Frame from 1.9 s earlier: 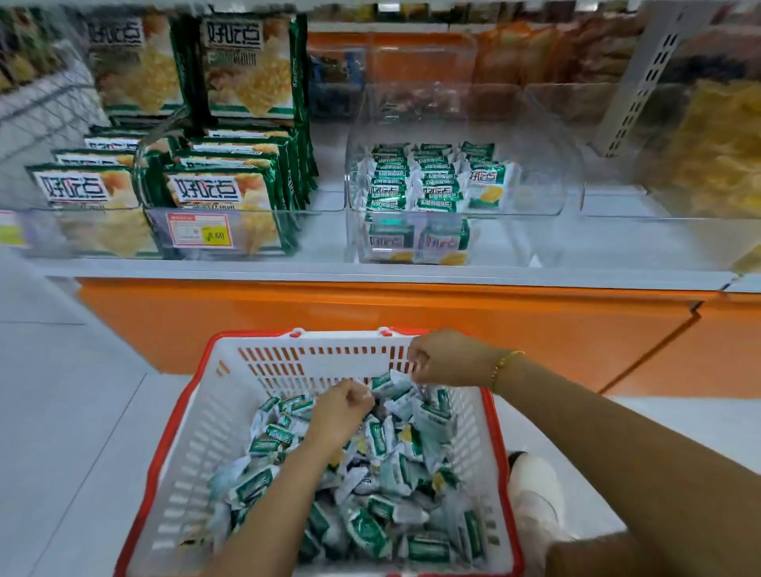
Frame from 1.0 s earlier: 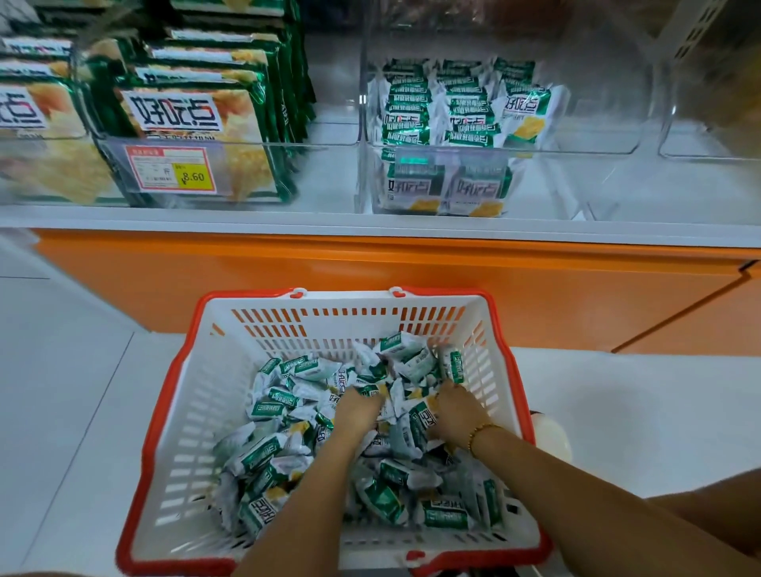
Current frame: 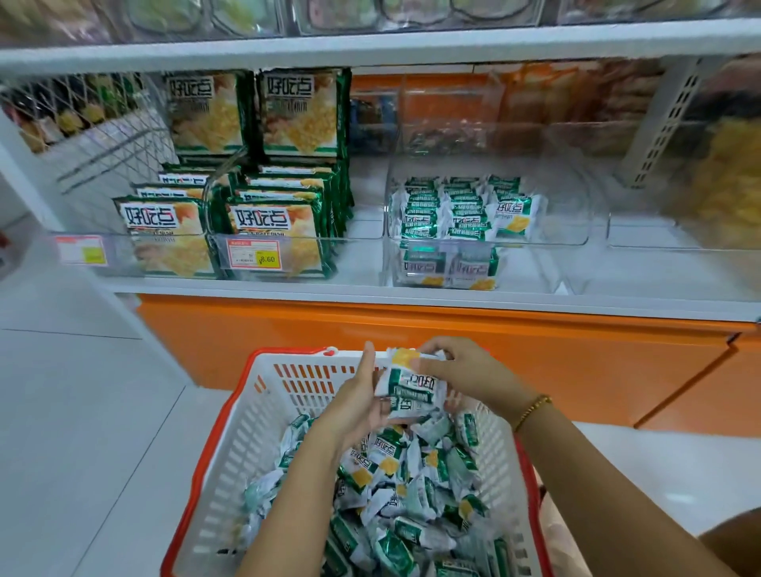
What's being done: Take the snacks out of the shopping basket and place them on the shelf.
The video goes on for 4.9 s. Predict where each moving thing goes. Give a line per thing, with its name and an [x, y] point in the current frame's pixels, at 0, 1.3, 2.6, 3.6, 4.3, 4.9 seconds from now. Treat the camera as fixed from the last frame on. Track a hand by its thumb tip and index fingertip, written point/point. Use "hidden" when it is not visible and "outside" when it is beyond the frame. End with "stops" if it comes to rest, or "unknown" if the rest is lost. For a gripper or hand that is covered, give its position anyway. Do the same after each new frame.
green and white snack packet: [411, 381] [539, 213] [518, 235] stops
green and white snack packet: [404, 404] [536, 208] [518, 221] stops
green and white snack packet: hidden hidden hidden [418, 370] [404, 335] [411, 285]
green and white snack packet: hidden hidden hidden [380, 387] [362, 340] [386, 289]
left hand: [375, 342]/[410, 374] [524, 227]/[526, 203] [382, 561]/[389, 523] [375, 400]/[376, 373] [364, 331]/[376, 330] [367, 276]/[391, 275]
right hand: [407, 357]/[411, 358] [575, 185]/[574, 174] [427, 537]/[407, 495] [418, 367]/[428, 375] [408, 332]/[406, 337] [417, 280]/[415, 273]

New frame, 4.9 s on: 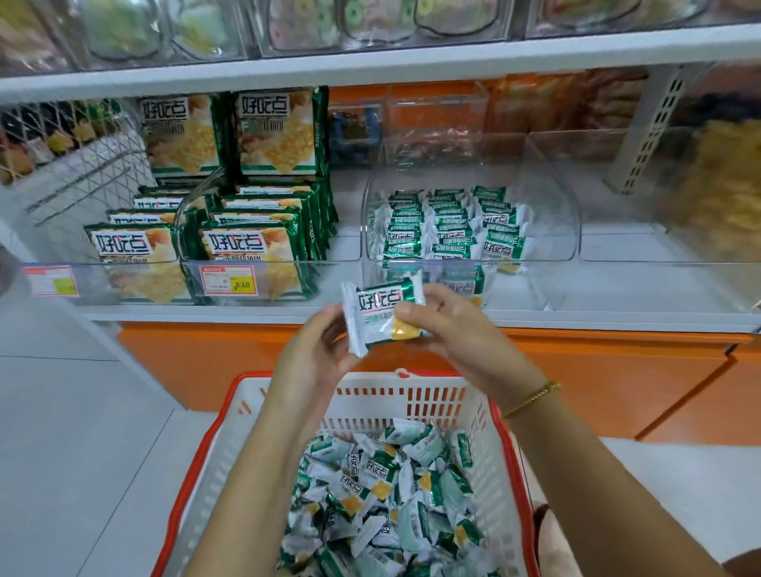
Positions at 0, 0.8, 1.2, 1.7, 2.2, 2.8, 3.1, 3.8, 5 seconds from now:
green and white snack packet: [386, 312] [520, 236] [522, 249] [517, 252] [511, 264] [511, 264] [511, 264] [511, 264] hidden
green and white snack packet: [360, 316] [516, 220] [514, 227] [512, 234] [510, 242] [510, 242] [510, 242] [510, 242] hidden
green and white snack packets: hidden hidden hidden hidden hidden hidden hidden [400, 392] [521, 231]
left hand: [340, 304]/[367, 300] [533, 257]/[523, 209] [521, 262]/[525, 205] [527, 277]/[513, 206] [418, 345]/[412, 362] [350, 481]/[326, 492] [360, 493]/[336, 492] [380, 389]/[392, 391] [549, 226]/[509, 216]
right hand: [391, 308]/[392, 297] [568, 241]/[577, 222] [571, 238]/[578, 219] [583, 236]/[589, 221] [420, 394]/[435, 402] [396, 519]/[417, 514] [396, 501]/[410, 492] [409, 404]/[411, 389] [525, 249]/[541, 204]

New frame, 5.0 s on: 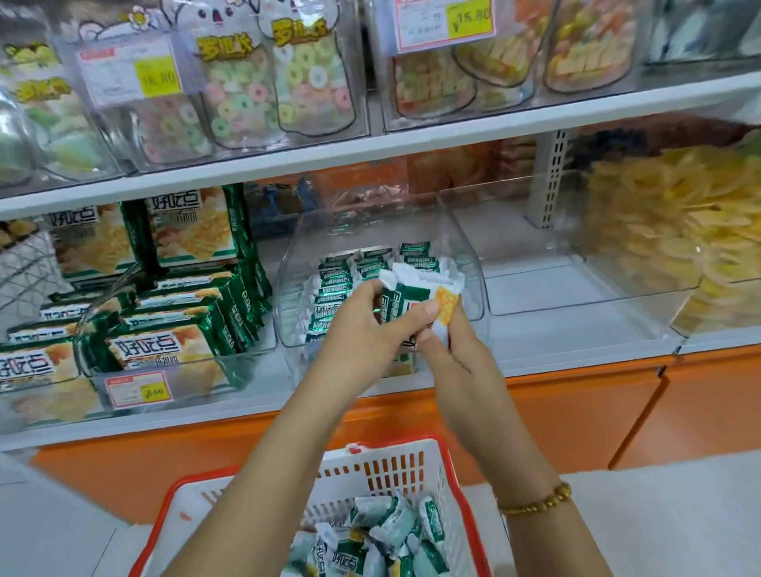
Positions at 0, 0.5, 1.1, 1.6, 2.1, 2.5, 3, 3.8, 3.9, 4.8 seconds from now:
green and white snack packets: [420, 302] [443, 300] [443, 331] [442, 344] stops
green and white snack packets: hidden hidden hidden hidden hidden hidden hidden [385, 568] [379, 572] [323, 457]
left hand: [440, 298]/[411, 286] [455, 317]/[435, 279] [457, 310]/[458, 308] [429, 330]/[444, 324] [308, 542]/[306, 556] outside outside outside outside [318, 463]/[331, 448]
right hand: [422, 323]/[434, 274] [485, 303]/[487, 288] [455, 317]/[459, 328] [430, 391]/[440, 399] outside outside/[411, 542] [382, 575]/[407, 542] [386, 568]/[393, 551] [379, 571]/outside [305, 469]/[307, 404]

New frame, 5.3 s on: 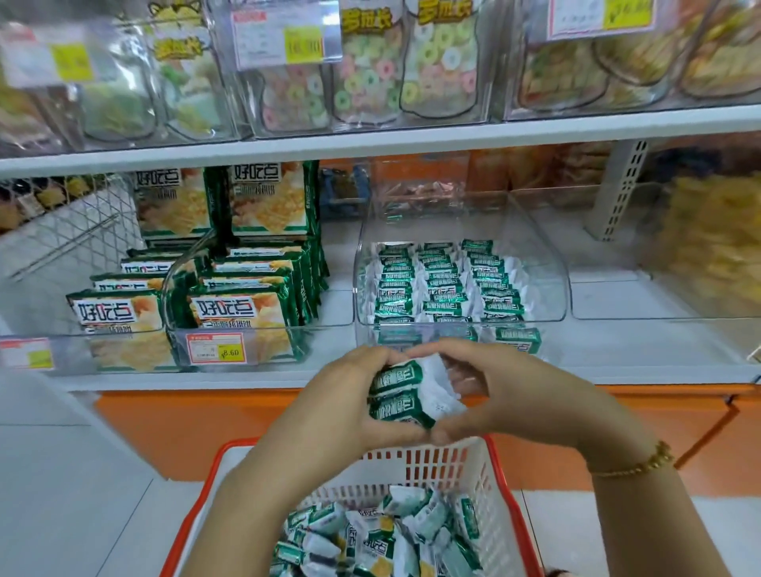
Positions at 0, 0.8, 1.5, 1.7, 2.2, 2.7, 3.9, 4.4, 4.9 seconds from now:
green and white snack packets: [413, 390] [613, 221] [541, 248] [538, 253] [537, 262] stops
green and white snack packet: hidden hidden hidden hidden hidden hidden [461, 520] [481, 476] [535, 346]
green and white snack packet: hidden hidden hidden hidden hidden hidden outside [426, 515] [511, 335]
left hand: [438, 431]/[421, 360] [530, 284]/[504, 268] [494, 293]/[481, 278] [490, 287]/[480, 277] [497, 316]/[485, 343] outside/[389, 549] outside [427, 502]/[394, 484] [551, 303]/[478, 294]
right hand: [426, 444]/[394, 357] [596, 228]/[616, 238] [543, 270]/[547, 251] [552, 270]/[556, 242] [583, 248]/[601, 271] [467, 563]/[455, 536] [455, 500]/[471, 535] [489, 488]/[480, 494] [551, 362]/[525, 315]

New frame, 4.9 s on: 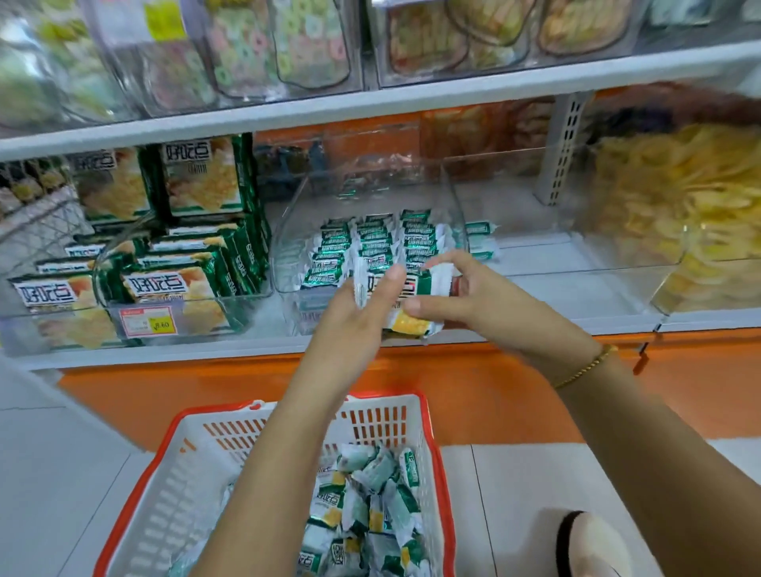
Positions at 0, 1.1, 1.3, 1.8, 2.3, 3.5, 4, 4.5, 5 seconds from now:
green and white snack packet: [407, 299] [487, 255] [482, 244] [477, 233] [474, 235] stops
green and white snack packet: [383, 289] [484, 246] [479, 236] [475, 224] [470, 223] hidden hidden hidden hidden
green and white snack packet: hidden hidden hidden hidden hidden hidden hidden [333, 478] [321, 434]
green and white snack packet: hidden hidden hidden hidden hidden hidden [336, 500] [321, 503] [303, 474]
left hand: [395, 255]/[369, 256] [469, 215]/[459, 202] [470, 215]/[459, 206] [470, 215]/[459, 206] [469, 215]/[458, 207] [309, 502]/[303, 496] [335, 496]/[317, 520] [315, 479]/[307, 491] [302, 463]/[305, 436]
right hand: [401, 309]/[408, 273] [479, 261]/[474, 243] [479, 255]/[471, 230] [475, 236]/[510, 196] [467, 252]/[467, 232] [359, 484]/[364, 459] [359, 495]/[338, 459] [337, 480]/[312, 457] [309, 439]/[307, 408]

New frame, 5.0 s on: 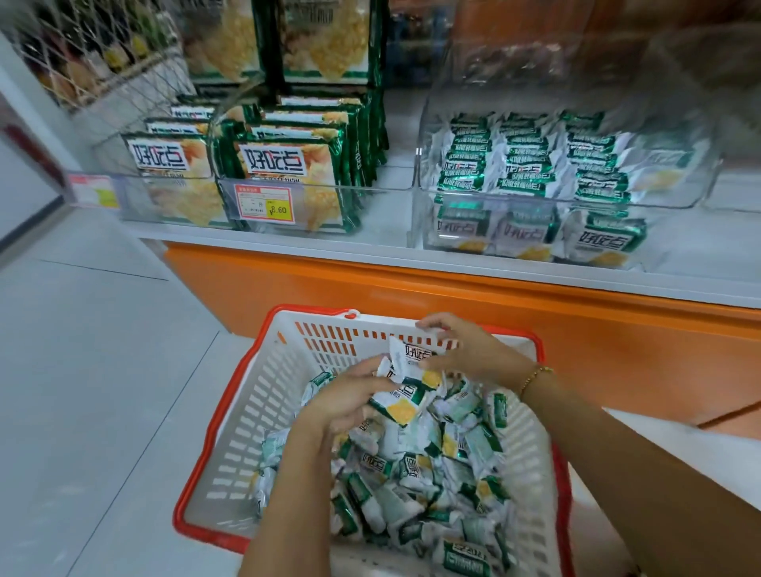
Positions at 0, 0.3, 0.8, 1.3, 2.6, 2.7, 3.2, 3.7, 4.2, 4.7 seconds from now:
green and white snack packet: [415, 359] [479, 327] [630, 289] outside [700, 189] stops
green and white snack packet: [400, 395] [416, 327] [581, 248] [747, 147] hidden hidden hidden hidden [726, 163] [726, 163]
green and white snack packet: hidden hidden hidden hidden hidden hidden hidden [446, 428] [466, 401] [524, 318]
green and white snack packet: hidden hidden hidden hidden hidden hidden hidden [413, 472] [426, 382] [489, 313]
left hand: [403, 386]/[403, 358] [427, 314]/[436, 287] [554, 191]/[617, 194] [652, 189]/[592, 190] [381, 444]/[375, 438] [384, 465]/[374, 464] [423, 459]/[391, 450] [415, 463]/[401, 455] [435, 393]/[419, 382] [558, 353]/[510, 304]
right hand: [416, 365]/[412, 331] [481, 332]/[471, 310] [628, 309]/[585, 221] [747, 181]/[752, 136] [469, 426]/[464, 405] [455, 441]/[454, 426] [463, 499]/[454, 467] [443, 428]/[449, 415] [481, 401]/[452, 375] [531, 328]/[537, 294]

